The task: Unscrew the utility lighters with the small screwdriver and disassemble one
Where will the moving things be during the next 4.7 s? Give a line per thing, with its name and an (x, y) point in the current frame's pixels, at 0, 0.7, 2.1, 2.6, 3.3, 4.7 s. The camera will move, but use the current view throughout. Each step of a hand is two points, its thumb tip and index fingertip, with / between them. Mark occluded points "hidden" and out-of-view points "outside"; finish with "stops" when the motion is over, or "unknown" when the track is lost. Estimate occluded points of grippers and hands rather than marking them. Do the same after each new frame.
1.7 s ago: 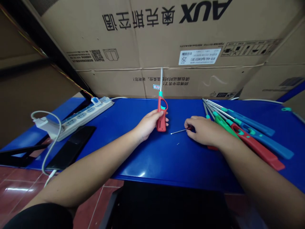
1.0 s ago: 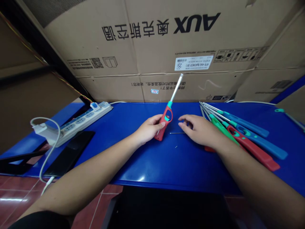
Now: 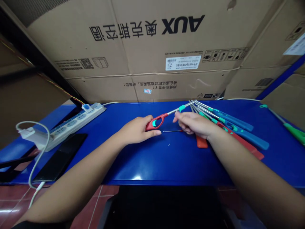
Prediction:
red utility lighter: (156, 122) (147, 139) (161, 152) (159, 152) (151, 140) (150, 140)
small purple-handled screwdriver: (179, 131) (179, 131) (179, 131) (181, 132) (206, 138) (163, 127)
orange utility lighter: (201, 139) (201, 139) (201, 139) (201, 139) (197, 128) (128, 102)
left hand: (161, 132)/(149, 129) (151, 149)/(148, 139) (126, 105)/(128, 107) (152, 161)/(156, 149) (149, 147)/(151, 136) (128, 101)/(143, 101)
right hand: (173, 116)/(175, 123) (179, 152)/(180, 157) (145, 122)/(140, 120) (184, 134)/(184, 133) (200, 139)/(201, 129) (158, 130)/(157, 126)

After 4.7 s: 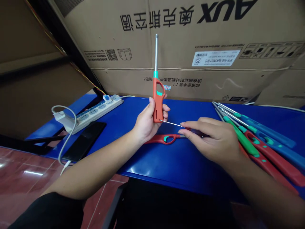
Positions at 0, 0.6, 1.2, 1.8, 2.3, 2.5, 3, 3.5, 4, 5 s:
left hand: (152, 95)/(167, 97) (152, 102)/(162, 105) (153, 104)/(162, 103) (152, 104)/(160, 101) (152, 103)/(160, 101) (153, 103)/(160, 102) (152, 101)/(159, 103) (154, 101)/(159, 102) stops
right hand: (182, 130)/(181, 126) (189, 128)/(187, 120) (188, 124)/(188, 113) (192, 120)/(185, 115) (188, 125)/(188, 110) (192, 121)/(186, 113) (188, 126)/(187, 109) (191, 120)/(185, 112) (192, 118)/(189, 107) (191, 121)/(186, 113)

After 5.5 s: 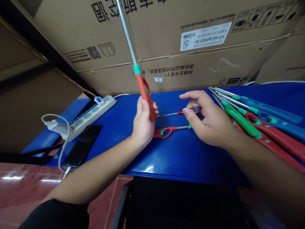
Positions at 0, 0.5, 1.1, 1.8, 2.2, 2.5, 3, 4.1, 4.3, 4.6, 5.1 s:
small purple-handled screwdriver: (181, 113) (182, 116) (181, 114) (184, 115) (184, 118) (185, 118) (183, 110) (183, 113) (182, 114) (183, 116) (182, 113)
orange utility lighter: (144, 92) (145, 93) (145, 93) (156, 95) (168, 106) (168, 105) (143, 89) stops
left hand: (144, 97)/(151, 99) (144, 96)/(151, 100) (144, 96)/(151, 101) (161, 103)/(164, 96) (174, 114)/(173, 102) (172, 112)/(172, 101) (139, 92)/(151, 90) (140, 93)/(153, 99) (141, 95)/(153, 99) stops
right hand: (184, 114)/(179, 101) (185, 111)/(178, 100) (182, 117)/(175, 101) (176, 118)/(177, 124) (174, 124)/(172, 125) (174, 124)/(174, 123) (181, 114)/(180, 107) (185, 115)/(182, 111) (183, 118)/(180, 113) (188, 110)/(180, 113) (184, 118)/(181, 99)

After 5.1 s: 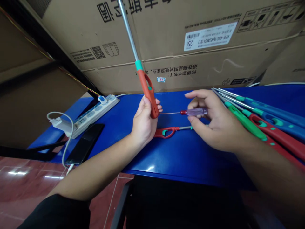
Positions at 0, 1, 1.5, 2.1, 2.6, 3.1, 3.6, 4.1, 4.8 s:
small purple-handled screwdriver: (184, 113) (185, 113) (185, 115) (186, 115) (186, 116) stops
orange utility lighter: (147, 90) (149, 90) (150, 90) (148, 90) (151, 92) (154, 93) (164, 100) (170, 104) (168, 104)
left hand: (146, 95)/(155, 98) (148, 96)/(156, 99) (148, 96)/(156, 99) (146, 96)/(155, 99) (145, 97)/(156, 100) (150, 98)/(162, 101) (167, 106)/(171, 99) (172, 113)/(174, 102) (170, 114)/(170, 101)
right hand: (186, 118)/(184, 99) (185, 114)/(183, 98) (187, 110)/(183, 97) (186, 115)/(181, 102) (188, 116)/(179, 107) (186, 123)/(183, 124) (172, 121)/(174, 127) (174, 125)/(174, 125) (173, 122)/(172, 122)

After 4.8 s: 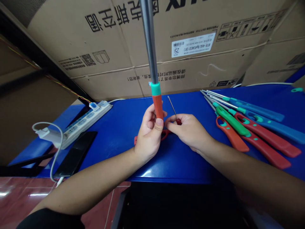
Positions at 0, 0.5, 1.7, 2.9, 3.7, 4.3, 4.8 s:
small purple-handled screwdriver: (178, 121) (175, 124) (178, 123) (176, 146) (177, 133) (177, 141) (171, 133)
orange utility lighter: (158, 109) (153, 103) (161, 108) (163, 114) (138, 95) (140, 97) (133, 93)
left hand: (161, 118)/(160, 106) (157, 111)/(160, 103) (163, 119)/(162, 106) (161, 113)/(167, 115) (140, 99)/(143, 101) (143, 99)/(145, 102) (137, 96)/(139, 100)
right hand: (165, 126)/(164, 126) (166, 128)/(167, 129) (166, 130)/(166, 130) (170, 136)/(171, 139) (172, 135)/(168, 129) (175, 142)/(172, 142) (167, 139)/(166, 139)

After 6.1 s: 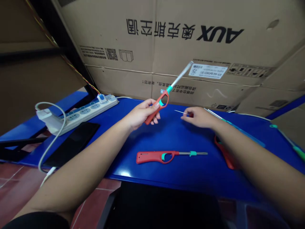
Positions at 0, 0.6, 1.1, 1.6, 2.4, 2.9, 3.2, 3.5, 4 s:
small purple-handled screwdriver: (187, 114) (233, 155) (227, 141) (228, 136) (189, 125) (176, 131) (185, 127) (185, 132) (183, 131)
orange utility lighter: (160, 104) (174, 143) (177, 147) stops
green utility lighter: (224, 135) (224, 135) (223, 132) (229, 124) (178, 109) (159, 104) (154, 102) stops
left hand: (162, 106)/(159, 109) (170, 146)/(168, 143) (175, 149)/(177, 143) (180, 146)/(182, 141) (181, 125)/(177, 134) (161, 107)/(168, 113) (147, 98)/(162, 108) (148, 97)/(163, 109) (148, 102)/(163, 110)
right hand: (180, 118)/(185, 119) (229, 152)/(238, 155) (225, 139)/(231, 141) (227, 130)/(233, 138) (180, 124)/(182, 135) (170, 134)/(173, 132) (182, 129)/(182, 126) (183, 133)/(180, 131) (184, 127)/(178, 128)

